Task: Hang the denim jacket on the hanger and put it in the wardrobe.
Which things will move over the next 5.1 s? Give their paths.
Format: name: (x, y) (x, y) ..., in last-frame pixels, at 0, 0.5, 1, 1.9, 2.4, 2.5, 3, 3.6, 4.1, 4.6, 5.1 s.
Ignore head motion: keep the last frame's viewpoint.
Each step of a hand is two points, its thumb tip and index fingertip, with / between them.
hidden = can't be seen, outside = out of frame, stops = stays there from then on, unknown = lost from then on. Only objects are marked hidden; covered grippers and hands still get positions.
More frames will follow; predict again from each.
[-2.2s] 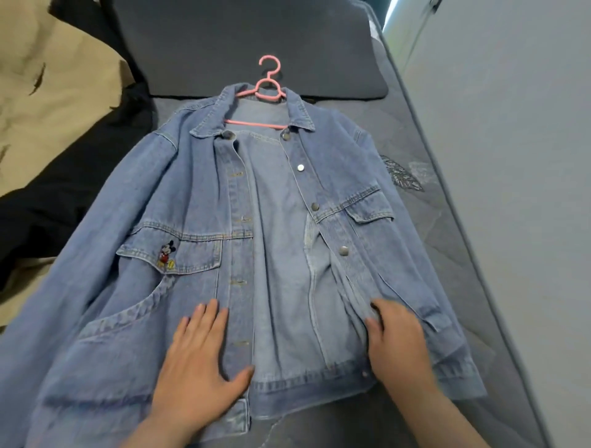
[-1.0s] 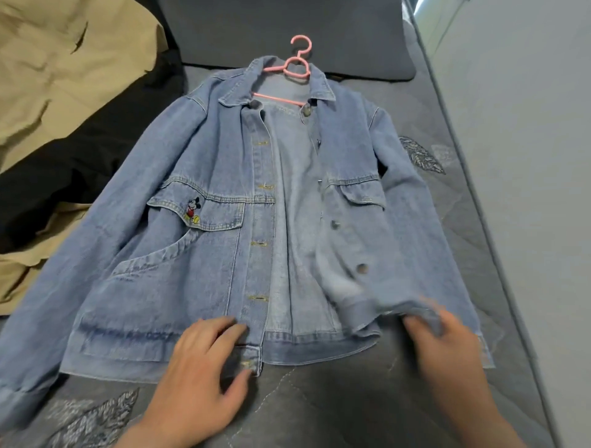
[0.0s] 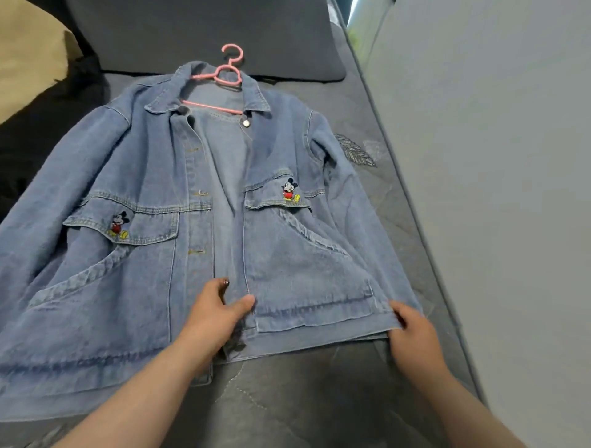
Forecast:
blue denim jacket: (208, 222) (208, 228) (203, 231) (212, 231) (211, 232) (210, 232) (211, 230) (219, 214) (217, 212) stops
left hand: (257, 295)/(230, 280) (255, 342)/(238, 288) (212, 313)/(193, 301) (207, 312)/(222, 303) (226, 301)/(221, 309) (224, 300)/(220, 306) (220, 295)/(220, 297) (236, 241)/(228, 224) (210, 241)/(197, 235) (209, 238)/(195, 236) (200, 243)/(194, 248)
right hand: (393, 329)/(381, 303) (357, 334)/(357, 331) (223, 297)/(217, 294) (235, 305)/(227, 300) (233, 295)/(230, 299) (232, 295)/(231, 297) (232, 308)/(229, 298) (248, 249)/(230, 235) (246, 248)/(233, 231) (275, 245)/(267, 229) (255, 247)/(252, 246)

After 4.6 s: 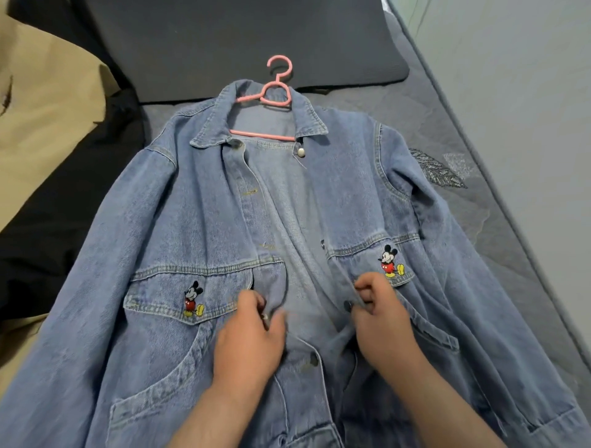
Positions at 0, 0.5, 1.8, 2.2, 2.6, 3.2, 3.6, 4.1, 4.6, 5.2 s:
left hand: (278, 304)/(262, 304) (270, 314)/(265, 323) (280, 314)/(273, 329) (268, 311)/(287, 317) (288, 318)/(282, 322) (287, 313)/(286, 319) (292, 311)/(292, 312) (285, 301)/(289, 307) (292, 296)/(287, 305) (284, 317)/(291, 308)
right hand: (357, 307)/(351, 292) (333, 311)/(333, 315) (286, 318)/(287, 315) (288, 318)/(285, 312) (294, 313)/(292, 308) (296, 310)/(301, 313) (299, 306)/(305, 301) (292, 311)/(292, 294) (293, 315)/(291, 301) (291, 311)/(296, 296)

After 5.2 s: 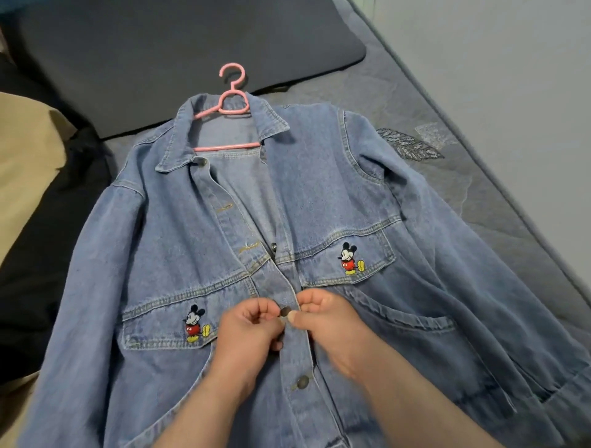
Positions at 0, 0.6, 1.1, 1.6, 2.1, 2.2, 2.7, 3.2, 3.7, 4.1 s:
blue denim jacket: (275, 272) (275, 269) (266, 265) (273, 258) (267, 245) (265, 244) (265, 230) (262, 236) (268, 242) (277, 234)
left hand: (278, 326)/(281, 317) (280, 313)/(279, 319) (255, 262)/(271, 256) (252, 265)/(249, 255) (246, 256)/(243, 263) (247, 265)/(245, 263) (254, 262)/(250, 259) (252, 251)/(250, 244) (253, 254)/(262, 245) (261, 255)/(265, 246)
right hand: (285, 320)/(286, 304) (287, 325)/(282, 305) (289, 220)/(273, 221) (285, 247)/(281, 246) (286, 246)/(285, 249) (288, 247)/(285, 249) (284, 247)/(282, 248) (262, 248)/(262, 251) (268, 251)/(265, 252) (264, 244)/(260, 252)

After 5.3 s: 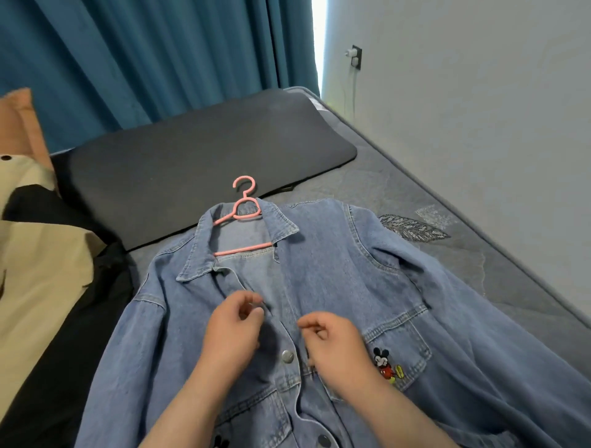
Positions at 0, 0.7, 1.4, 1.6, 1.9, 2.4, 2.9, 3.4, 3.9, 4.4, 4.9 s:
blue denim jacket: (286, 328) (286, 326) (284, 322) (287, 324) (288, 322) (293, 319) (292, 307) (294, 307) (286, 305) (287, 301) (286, 307)
left hand: (254, 312)/(263, 305) (273, 332)/(251, 295) (263, 316)/(261, 313) (266, 323)/(269, 320) (261, 328)/(270, 331) (276, 312)/(271, 319) (276, 315)/(276, 318) (272, 312)/(274, 318) (252, 284)/(260, 263) (241, 272)/(245, 272) (247, 289)/(253, 292)
right hand: (304, 329)/(291, 327) (312, 303)/(297, 290) (271, 304)/(267, 308) (277, 311)/(273, 314) (279, 309)/(276, 313) (273, 303)/(273, 313) (285, 308)/(281, 309) (289, 322)/(281, 309) (298, 281)/(291, 283) (267, 275)/(258, 272) (267, 279)/(261, 280)

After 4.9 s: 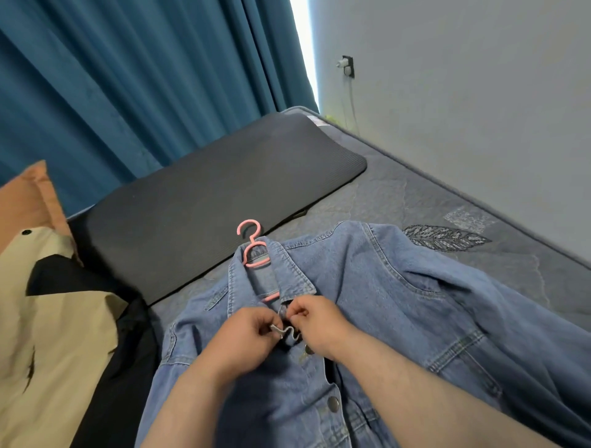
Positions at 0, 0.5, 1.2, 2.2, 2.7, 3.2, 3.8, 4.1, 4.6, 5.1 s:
blue denim jacket: (319, 349) (320, 350) (320, 353) (318, 353) (319, 354) (317, 352) (321, 341) (316, 341) (363, 339) hidden
pink plastic hanger: (256, 257) (256, 257) (256, 257) (256, 257) (256, 257) (256, 257) (256, 257) (256, 247) (337, 193) hidden
left hand: (274, 334)/(281, 338) (273, 324)/(282, 330) (278, 328)/(271, 323) (282, 320)/(282, 310) (278, 326)/(281, 315) (280, 322)/(282, 313) (250, 281)/(235, 279) (241, 264)/(227, 286) (293, 228)/(257, 256) unknown
right hand: (294, 317)/(288, 322) (294, 313)/(280, 313) (292, 317)/(287, 315) (293, 311)/(291, 321) (296, 317)/(293, 310) (296, 315)/(293, 314) (308, 286)/(304, 296) (308, 290)/(308, 297) (387, 231)/(401, 169) unknown

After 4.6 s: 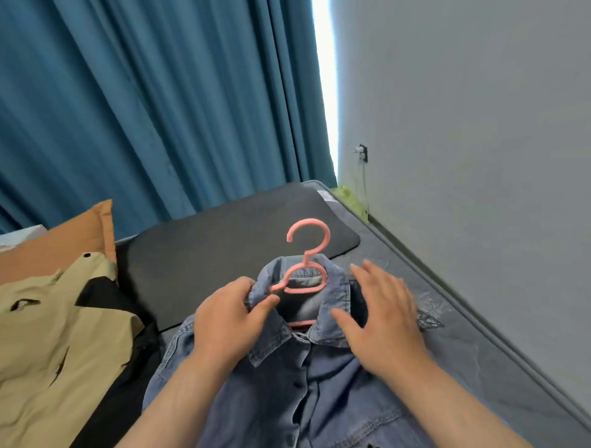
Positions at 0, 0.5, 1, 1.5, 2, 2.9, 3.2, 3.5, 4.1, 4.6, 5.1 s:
pink plastic hanger: (305, 277) outside hidden hidden hidden hidden hidden hidden hidden hidden hidden

